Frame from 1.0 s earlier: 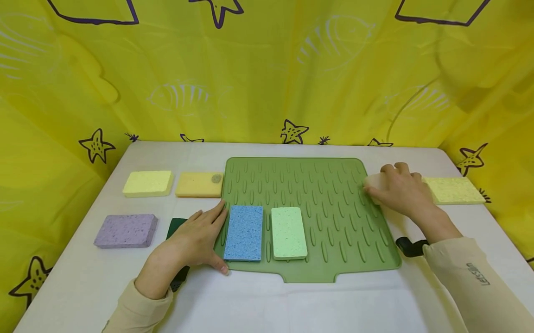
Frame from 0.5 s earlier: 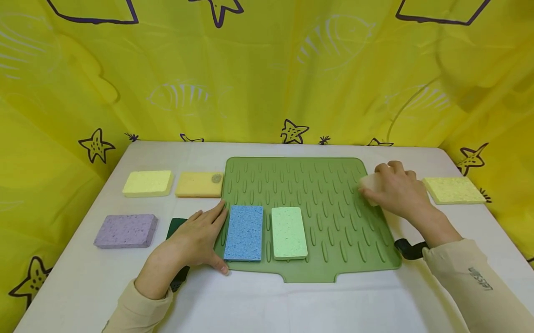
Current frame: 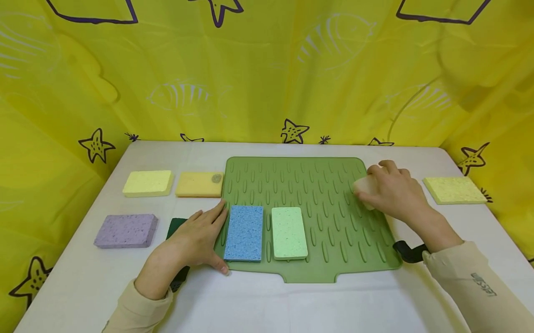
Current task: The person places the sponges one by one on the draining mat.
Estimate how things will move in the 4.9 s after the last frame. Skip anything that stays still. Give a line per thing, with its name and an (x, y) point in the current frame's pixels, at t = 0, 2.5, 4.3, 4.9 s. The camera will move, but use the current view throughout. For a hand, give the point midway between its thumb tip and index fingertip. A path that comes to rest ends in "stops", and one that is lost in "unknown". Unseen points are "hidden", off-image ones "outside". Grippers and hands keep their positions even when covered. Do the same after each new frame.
beige sponge: (372, 191) (340, 226) (332, 236) (335, 233)
right hand: (368, 182) (334, 234) (329, 251) (327, 246)

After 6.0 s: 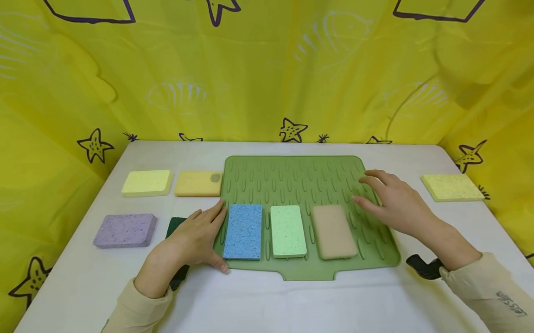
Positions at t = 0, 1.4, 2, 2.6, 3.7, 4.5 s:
right hand: (362, 191) (417, 181) (444, 184) (446, 179) (444, 180) (442, 181)

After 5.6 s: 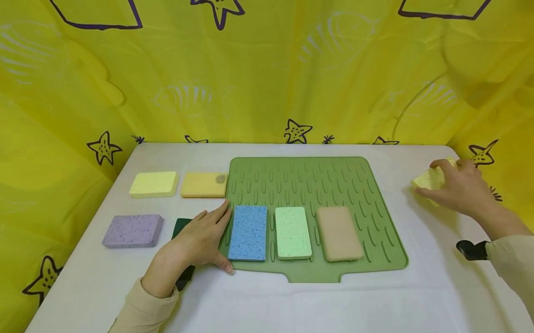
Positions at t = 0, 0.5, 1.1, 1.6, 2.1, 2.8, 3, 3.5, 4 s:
yellow speckled sponge: (437, 178) (423, 179) (408, 184) (399, 192) (387, 201) (378, 219) (376, 224) (375, 229) (374, 229)
right hand: (431, 179) (418, 183) (404, 193) (396, 204) (383, 215) (374, 232) (374, 236) (371, 240) (371, 241)

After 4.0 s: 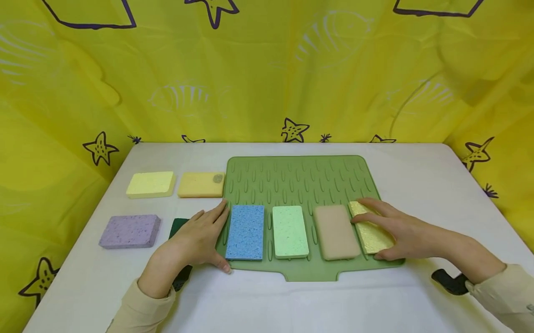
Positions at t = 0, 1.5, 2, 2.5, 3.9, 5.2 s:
dark green and yellow scouring sponge: (189, 230) (189, 230) (189, 230) (189, 230) (194, 231) (197, 218)
right hand: (368, 239) (376, 204) (378, 186) (372, 186) (375, 194) unknown

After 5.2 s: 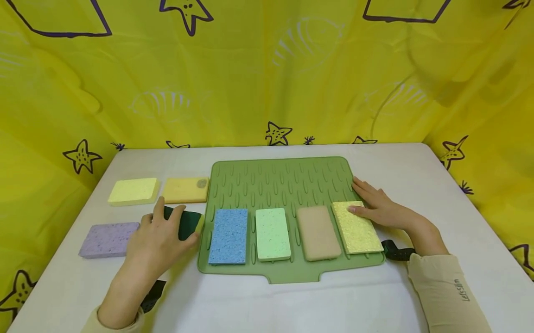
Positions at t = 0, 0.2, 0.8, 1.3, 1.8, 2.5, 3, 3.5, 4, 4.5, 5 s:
dark green and yellow scouring sponge: (180, 223) (183, 220) (194, 215) (210, 209) (231, 202) (261, 194) (277, 190) (297, 184) (316, 181) (333, 177) (338, 176)
left hand: (193, 220) (197, 216) (204, 212) (224, 208) (245, 202) (274, 195) (289, 193) (309, 188) (328, 185) (342, 180) (348, 179)

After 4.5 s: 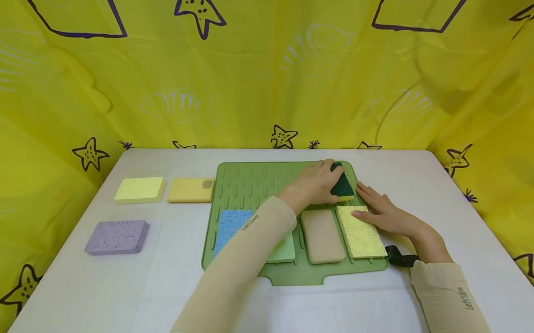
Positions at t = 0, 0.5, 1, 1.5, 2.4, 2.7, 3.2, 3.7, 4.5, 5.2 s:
left hand: (347, 184) (353, 183) (354, 186) (355, 186) (358, 176) (345, 168) (324, 166) (292, 165) (250, 172) (228, 176)

